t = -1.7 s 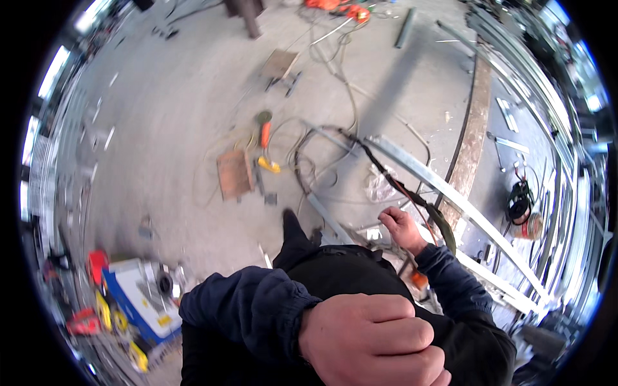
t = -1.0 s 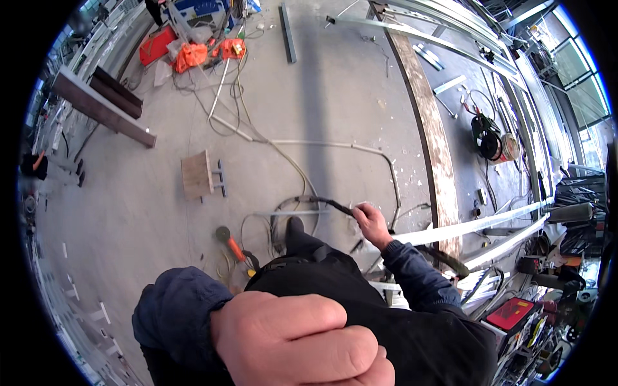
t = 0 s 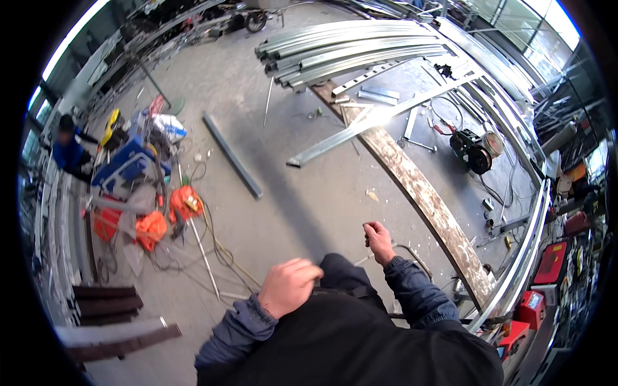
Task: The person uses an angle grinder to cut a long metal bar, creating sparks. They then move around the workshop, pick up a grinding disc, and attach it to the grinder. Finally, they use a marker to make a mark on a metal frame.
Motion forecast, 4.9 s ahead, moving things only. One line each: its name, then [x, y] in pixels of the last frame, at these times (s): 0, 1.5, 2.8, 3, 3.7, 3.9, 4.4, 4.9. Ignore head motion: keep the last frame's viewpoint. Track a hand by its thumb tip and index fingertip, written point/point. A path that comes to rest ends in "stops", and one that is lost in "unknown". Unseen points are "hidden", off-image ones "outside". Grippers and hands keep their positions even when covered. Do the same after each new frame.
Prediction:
metal triangle square: [351, 112] [346, 95] outside outside outside outside [534, 343] [561, 296]
marker pen: hidden hidden [421, 377] [438, 382] [499, 363] [503, 356] [530, 313] [551, 284]
left hand: [310, 277]/[316, 277] [250, 174]/[250, 175] [416, 380]/[418, 378] [433, 384]/[434, 383] [497, 366]/[497, 364] [501, 362]/[500, 361] [530, 317]/[529, 316] [551, 287]/[550, 285]
right hand: [365, 225]/[363, 227] [331, 99]/[336, 100] outside outside outside outside [534, 348]/[532, 347] [515, 355]/[512, 356]

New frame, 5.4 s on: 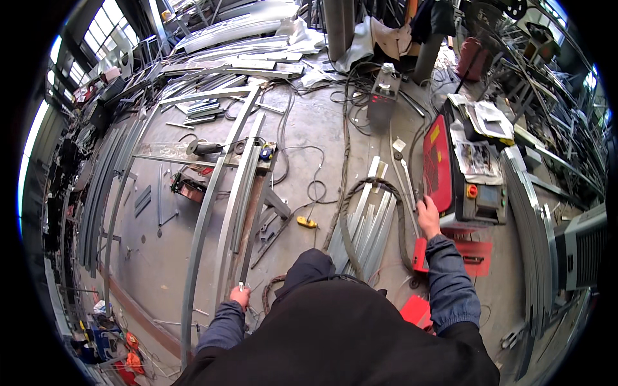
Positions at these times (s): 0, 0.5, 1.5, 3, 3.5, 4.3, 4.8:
metal triangle square: [424, 188] [333, 116] [263, 95] [243, 98] stops
marker pen: [241, 287] [274, 152] [272, 76] [252, 61] [252, 59] [263, 64] [265, 64]
left hand: [250, 291]/[250, 290] [281, 151]/[281, 152] [271, 78]/[266, 73] [256, 62]/[251, 67] [265, 79]/[260, 82] [252, 95]/[251, 91] [251, 95]/[251, 90]
right hand: [419, 203]/[421, 197] [340, 96]/[337, 97] [278, 68]/[268, 66] [248, 58]/[249, 60] [249, 60]/[252, 61] [260, 67]/[260, 69] [262, 67]/[262, 69]

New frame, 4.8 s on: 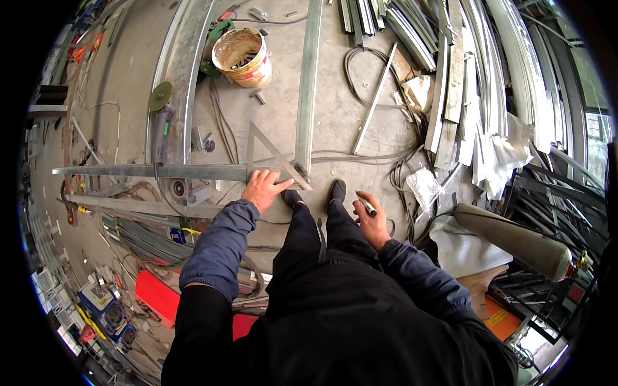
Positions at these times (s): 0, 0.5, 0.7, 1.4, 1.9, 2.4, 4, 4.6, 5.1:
marker pen: [367, 207] [364, 206] [361, 205] [352, 200] [344, 197] [329, 177] [310, 178] [323, 178] [310, 176]
right hand: [356, 203]/[357, 195] [354, 204]/[354, 194] [351, 204]/[352, 195] [344, 200]/[344, 190] [339, 198]/[337, 190] [323, 179]/[324, 174] [307, 181]/[308, 173] [320, 182]/[320, 173] [308, 181]/[306, 171]

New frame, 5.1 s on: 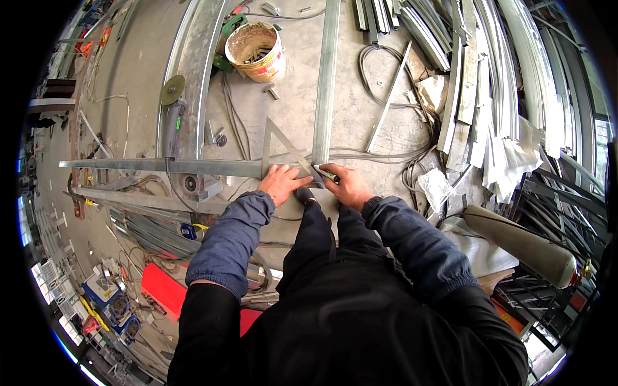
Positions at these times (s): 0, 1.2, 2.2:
metal triangle square: [286, 158] [285, 168] [337, 59]
marker pen: [327, 175] [382, 219] [470, 92]
left hand: [290, 185]/[311, 179] [291, 195]/[306, 184] [358, 70]/[349, 56]
right hand: [326, 180]/[324, 170] [380, 223]/[378, 213] [470, 92]/[470, 94]

